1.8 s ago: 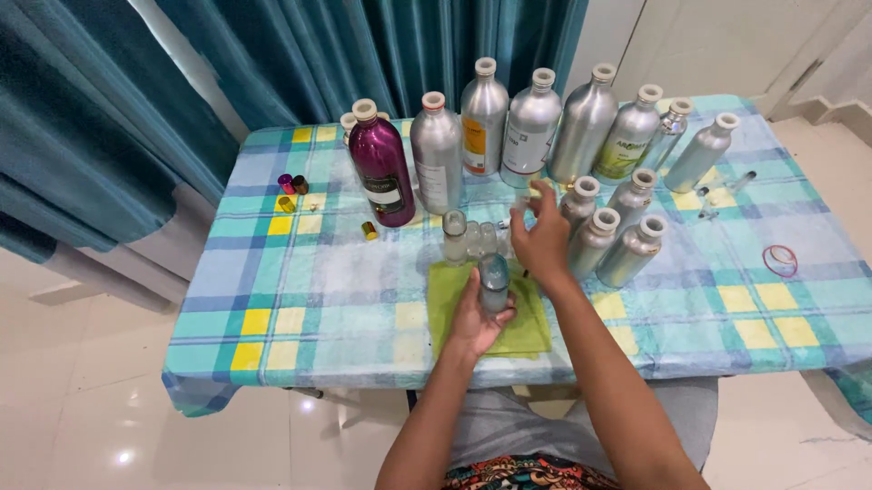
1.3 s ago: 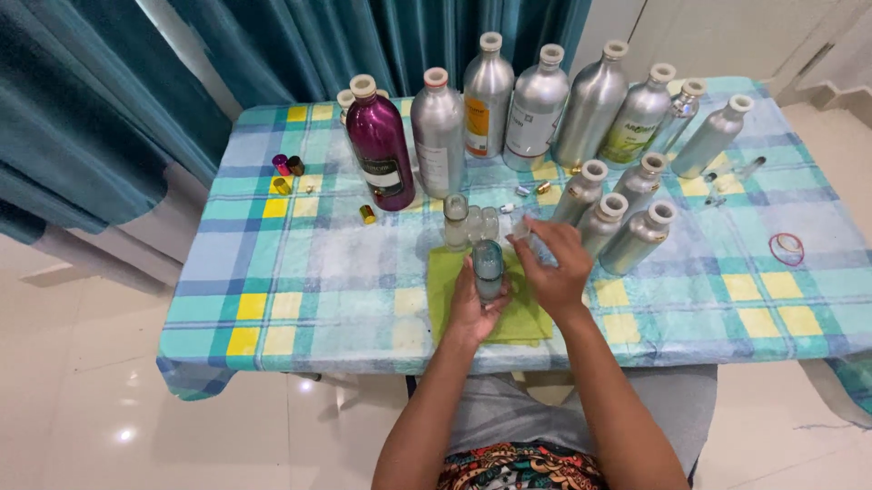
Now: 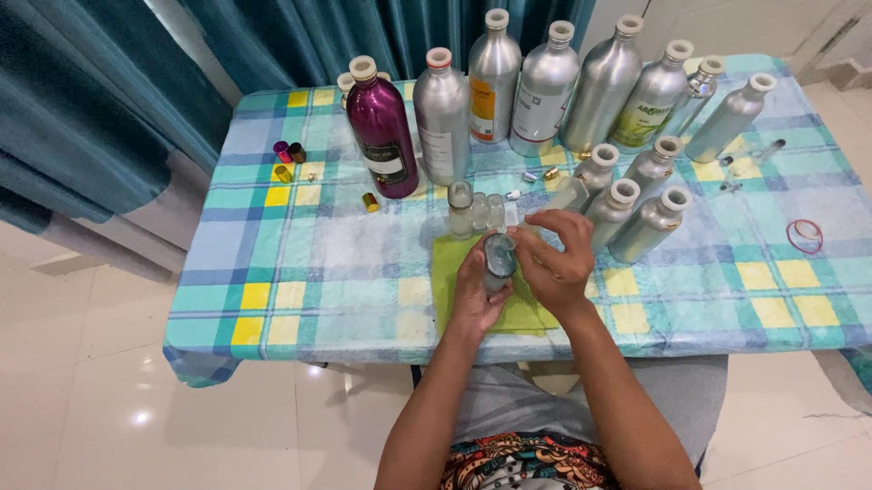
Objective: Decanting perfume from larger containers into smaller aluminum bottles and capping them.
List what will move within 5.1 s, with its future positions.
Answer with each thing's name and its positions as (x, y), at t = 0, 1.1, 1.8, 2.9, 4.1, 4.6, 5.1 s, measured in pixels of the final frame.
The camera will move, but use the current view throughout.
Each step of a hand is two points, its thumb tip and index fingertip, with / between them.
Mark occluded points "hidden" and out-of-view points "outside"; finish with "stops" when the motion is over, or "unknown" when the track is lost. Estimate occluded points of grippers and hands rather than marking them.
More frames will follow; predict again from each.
left hand: (478, 249)/(492, 234) (480, 247)/(495, 235) (483, 246)/(496, 236) (458, 242)/(490, 240) stops

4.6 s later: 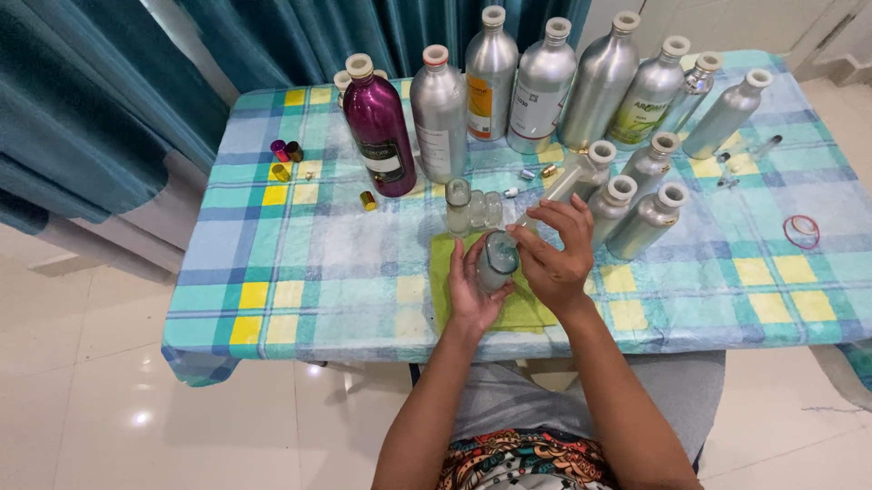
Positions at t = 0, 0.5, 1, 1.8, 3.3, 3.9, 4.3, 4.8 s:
blue-tinted glass beaker: (497, 261) (497, 262) (497, 262) (496, 262) (496, 256) (458, 253) (435, 235) (421, 225)
clear measuring cylinder: (556, 192) (556, 191) (555, 191) (555, 188) (534, 192) stops
left hand: (457, 240)/(490, 237) (456, 240)/(489, 239) (457, 239)/(490, 236) (479, 241)/(494, 233) (515, 274)/(493, 240) (446, 260)/(434, 215) (414, 236)/(417, 228) (402, 230)/(387, 221)
right hand: (520, 227)/(506, 227) (520, 224)/(506, 227) (517, 227)/(507, 231) (513, 227)/(504, 235) (530, 205)/(560, 151) (504, 261)/(530, 226) (504, 262)/(516, 230) (504, 262)/(511, 231)

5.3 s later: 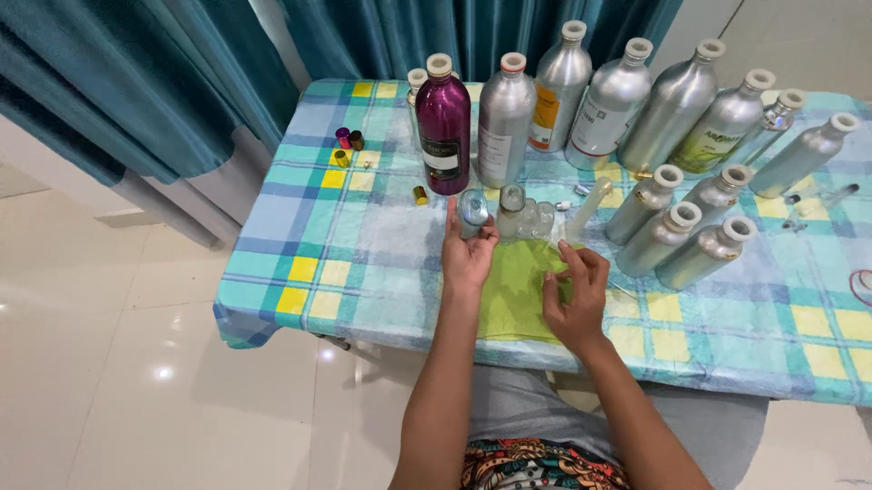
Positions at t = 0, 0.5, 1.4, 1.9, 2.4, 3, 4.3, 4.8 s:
left hand: (454, 213)/(452, 201) (448, 210)/(455, 203) (454, 245)/(459, 259) (456, 247)/(455, 254) stops
right hand: (554, 272)/(563, 242) (551, 272)/(561, 245) (658, 185)/(663, 164) (718, 145)/(745, 138) (733, 180)/(741, 162) (706, 202)/(720, 185) (677, 235)/(684, 202) (722, 243)/(741, 222)

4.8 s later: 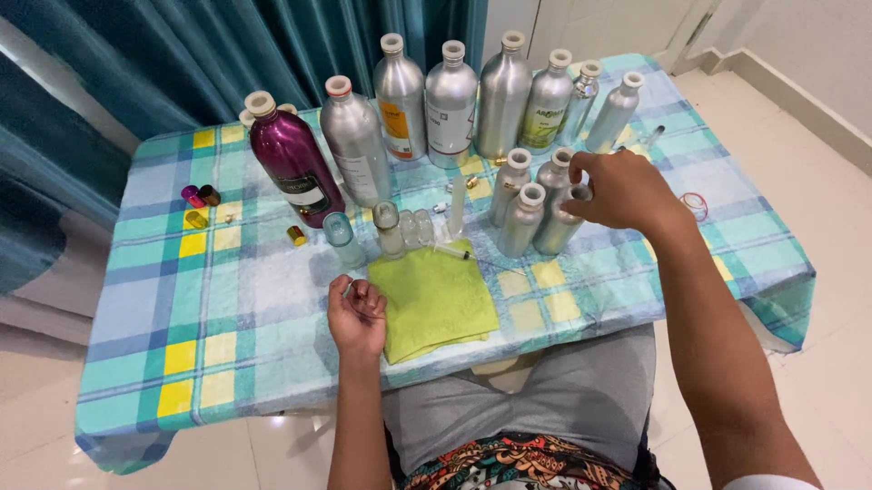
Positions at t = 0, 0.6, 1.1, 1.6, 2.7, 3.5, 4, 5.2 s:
small aluminum bottle: (520, 220) (519, 226) (479, 236) (430, 269) (425, 271) (421, 267) (419, 269) (388, 274)
white plastic stopper: (531, 193) (531, 196) (497, 201) (445, 242) (425, 248) (409, 247) (463, 249) hidden
left hand: (346, 280)/(348, 284) (346, 279)/(348, 284) (410, 273)/(427, 257) (406, 256)/(427, 266) (400, 255)/(419, 268) (400, 260)/(420, 267) (400, 263)/(417, 269) (366, 265)/(388, 270)
right hand: (567, 208)/(576, 186) (528, 196)/(539, 183) (470, 218)/(481, 197) (417, 254)/(450, 248) (405, 274)/(399, 204) (402, 264)/(391, 217) (456, 260)/(451, 240) (416, 241)/(416, 207)

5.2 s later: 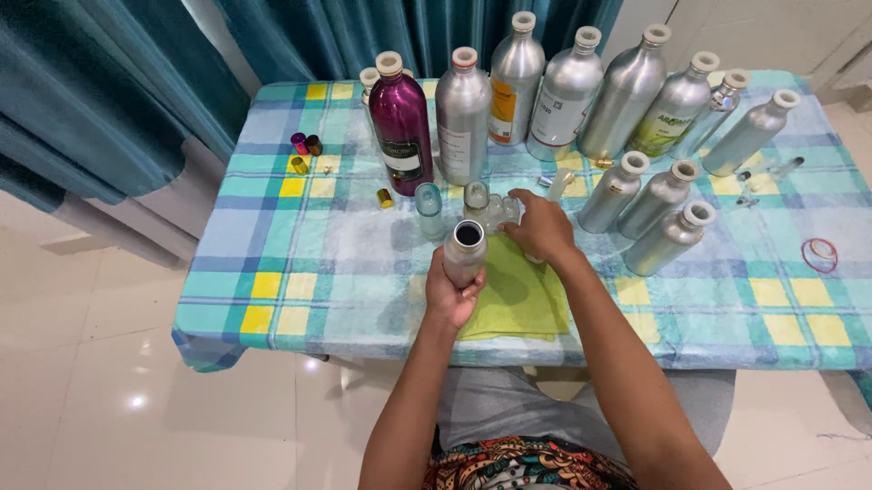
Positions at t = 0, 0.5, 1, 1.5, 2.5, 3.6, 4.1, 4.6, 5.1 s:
small clear glass beaker: (510, 212) (539, 209) (504, 205) (488, 203) (495, 207) (502, 198) (513, 201) (519, 204) (549, 220)
right hand: (504, 228)/(510, 194) (516, 217)/(548, 190) (521, 207)/(494, 199) (506, 244)/(484, 217) (482, 217)/(473, 168) (491, 212)/(491, 165) (498, 215)/(504, 170) (501, 219)/(509, 176) (542, 227)/(562, 189)

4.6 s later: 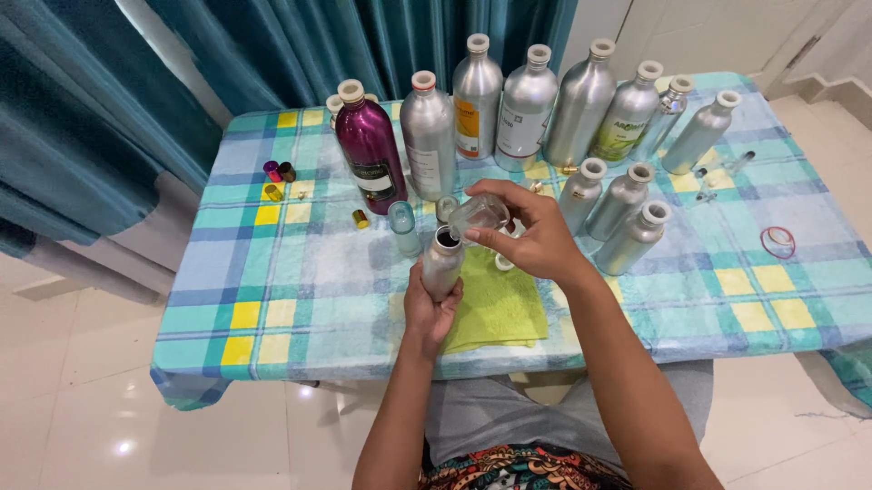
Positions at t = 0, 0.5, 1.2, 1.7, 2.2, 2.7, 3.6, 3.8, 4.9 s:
small clear glass beaker: (478, 216) (513, 230) (489, 220) (488, 224) hidden hidden hidden hidden hidden
small clear glass beaker: hidden (467, 224) (467, 224) (467, 224) (468, 223) (484, 202) (456, 212) stops
right hand: (466, 232)/(468, 190) (509, 236)/(524, 199) (484, 227)/(498, 218) (480, 239)/(497, 225) (465, 239)/(467, 205) (470, 210)/(494, 180) (481, 212)/(440, 211) stops

